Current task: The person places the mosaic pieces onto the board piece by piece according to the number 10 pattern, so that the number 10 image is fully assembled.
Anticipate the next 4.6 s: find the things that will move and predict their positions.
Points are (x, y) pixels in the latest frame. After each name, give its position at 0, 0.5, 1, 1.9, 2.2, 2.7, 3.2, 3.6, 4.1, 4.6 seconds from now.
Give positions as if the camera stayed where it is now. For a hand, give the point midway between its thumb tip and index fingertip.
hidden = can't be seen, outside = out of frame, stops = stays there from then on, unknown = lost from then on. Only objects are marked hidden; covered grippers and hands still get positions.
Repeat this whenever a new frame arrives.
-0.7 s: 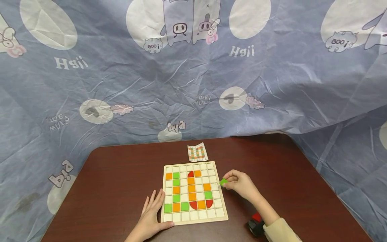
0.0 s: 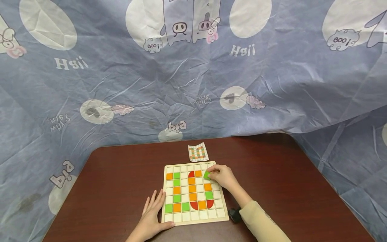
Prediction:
red quarter-circle mosaic tile: (257, 216) (257, 216) (257, 216) (257, 216) (257, 216) (257, 216) (257, 216) (259, 216) (258, 211) (237, 192)
right hand: (212, 174) (210, 177) (211, 178) (222, 172) (233, 178) (251, 203) (258, 219) (260, 221) (257, 216) (236, 177)

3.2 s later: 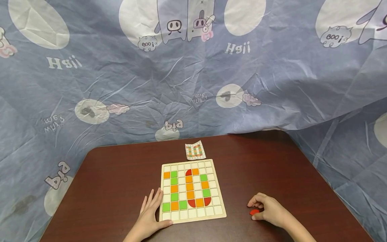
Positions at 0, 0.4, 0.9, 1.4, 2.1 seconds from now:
red quarter-circle mosaic tile: (255, 212) (255, 212) (254, 207) (234, 189) (211, 169)
right hand: (254, 215) (257, 217) (254, 212) (233, 175) (214, 163)

